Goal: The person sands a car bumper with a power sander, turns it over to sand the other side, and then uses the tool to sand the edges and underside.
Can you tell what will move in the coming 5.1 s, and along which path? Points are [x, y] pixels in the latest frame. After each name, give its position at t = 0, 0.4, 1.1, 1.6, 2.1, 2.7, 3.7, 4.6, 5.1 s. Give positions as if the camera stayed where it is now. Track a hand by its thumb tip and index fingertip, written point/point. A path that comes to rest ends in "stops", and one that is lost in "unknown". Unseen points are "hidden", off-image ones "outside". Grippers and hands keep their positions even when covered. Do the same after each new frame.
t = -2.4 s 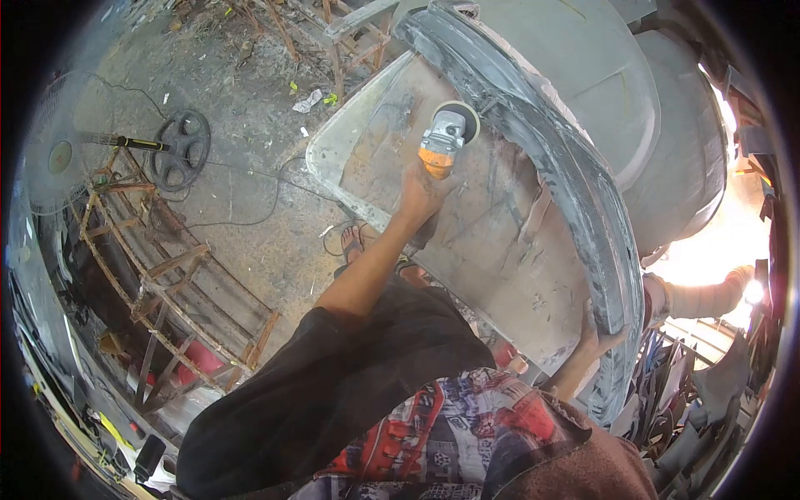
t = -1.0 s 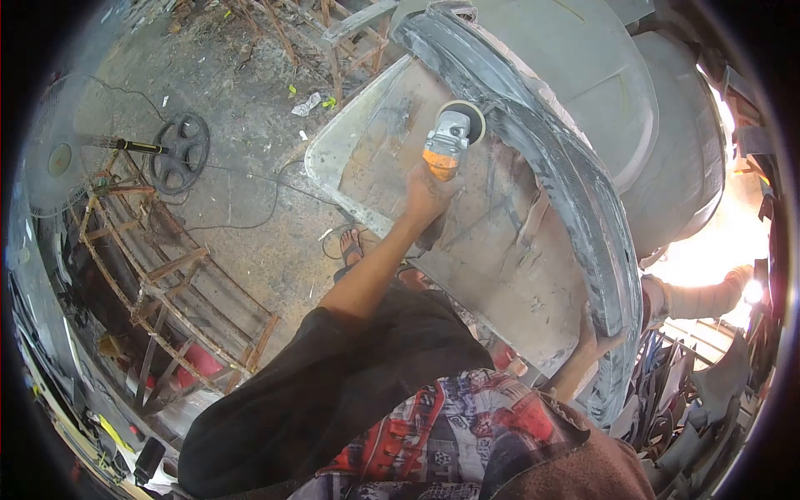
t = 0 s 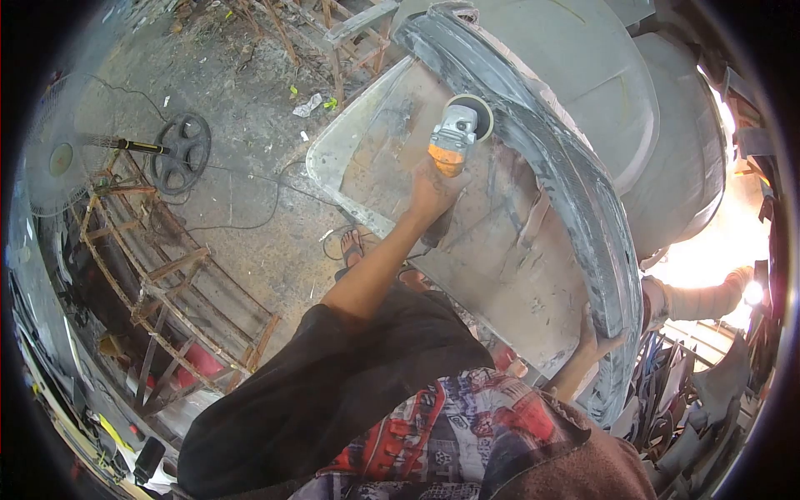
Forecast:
orange and silver power sander: [448, 156] [449, 154] [441, 163] [441, 164] [377, 186] [379, 231] [385, 400] [510, 402] [550, 368]
gray car bumper: [571, 181] [572, 180] [571, 181] [572, 182] [556, 275] [531, 279] [523, 280] [596, 305] [620, 329]
left hand: [463, 174]/[453, 164] [467, 174]/[455, 161] [461, 179]/[447, 175] [460, 181]/[445, 169] [398, 189]/[391, 182] [399, 228]/[393, 217] [403, 394]/[390, 379] [517, 402]/[511, 389] [556, 378]/[550, 361]
right hand: [631, 325]/[624, 305] [632, 324]/[625, 306] [632, 324]/[623, 305] [632, 326]/[624, 305] [565, 335]/[562, 319] [496, 325]/[519, 324] [520, 386]/[522, 366] [582, 392]/[577, 365] [605, 405]/[604, 378]

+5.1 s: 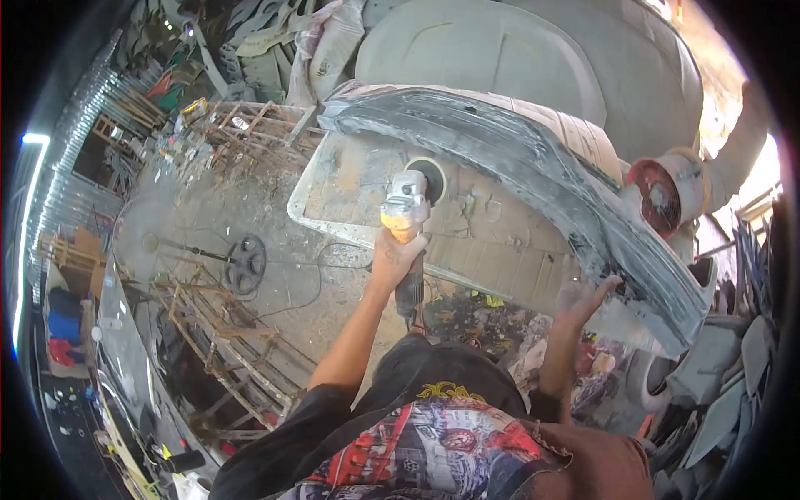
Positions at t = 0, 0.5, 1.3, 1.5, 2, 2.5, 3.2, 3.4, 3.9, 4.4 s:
orange and silver power sander: [404, 225] [376, 192] [399, 193] [408, 195] [410, 196] [413, 197] [448, 219] [469, 229] [467, 232] [514, 254]
gray car bumper: [531, 169] [510, 155] [514, 152] [516, 154] [510, 145] [513, 148] [526, 159] [532, 162] [534, 166] [550, 172]
left hand: [424, 236]/[411, 224] [394, 198]/[386, 188] [416, 199]/[405, 189] [424, 203]/[412, 191] [426, 204]/[417, 193] [431, 204]/[422, 190] [465, 232]/[455, 213] [482, 246]/[475, 224] [486, 251]/[477, 231] [520, 276]/[509, 242]

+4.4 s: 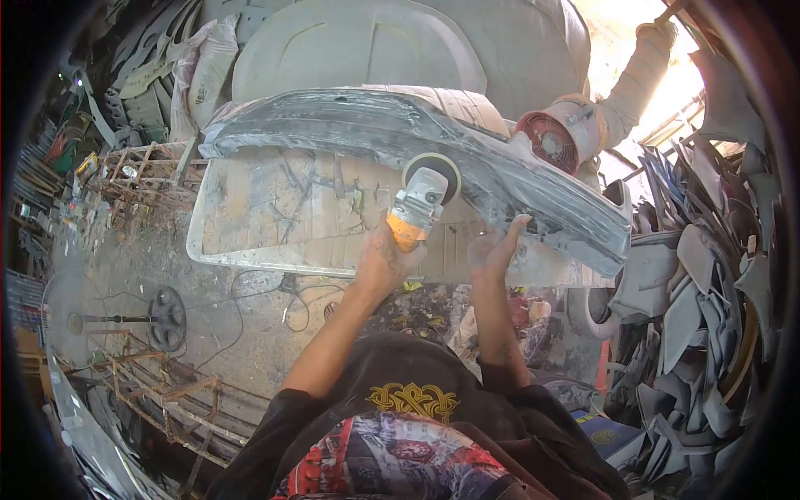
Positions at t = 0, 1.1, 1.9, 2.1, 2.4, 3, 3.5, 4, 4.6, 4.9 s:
orange and silver power sander: [408, 225] [411, 225] [429, 235] [423, 232] [404, 225] [388, 220] [395, 223] [332, 210] [323, 206] [338, 209]
gray car bumper: [428, 137] [443, 143] [446, 146] [443, 141] [438, 141] [428, 138] [430, 136] [426, 138] [414, 133] [414, 131]
left hand: [420, 244]/[399, 215] [433, 243]/[413, 214] [438, 252]/[416, 219] [440, 249]/[416, 216] [426, 242]/[408, 215] [407, 239]/[384, 214] [410, 238]/[394, 221] [357, 218]/[340, 202] stops

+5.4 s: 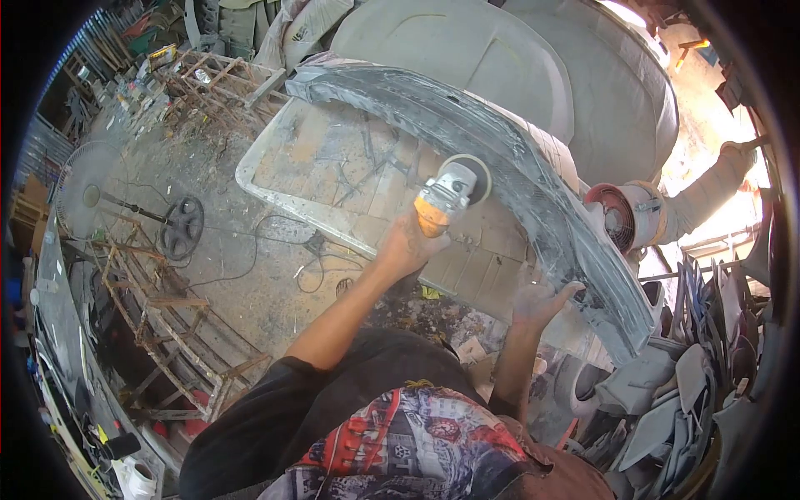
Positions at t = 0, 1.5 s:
orange and silver power sander: [434, 212] [245, 293]
gray car bumper: [512, 162] [442, 222]
left hand: [443, 231]/[433, 206] [240, 277]/[246, 269]
right hand: [584, 286]/[556, 255] [484, 320]/[474, 306]

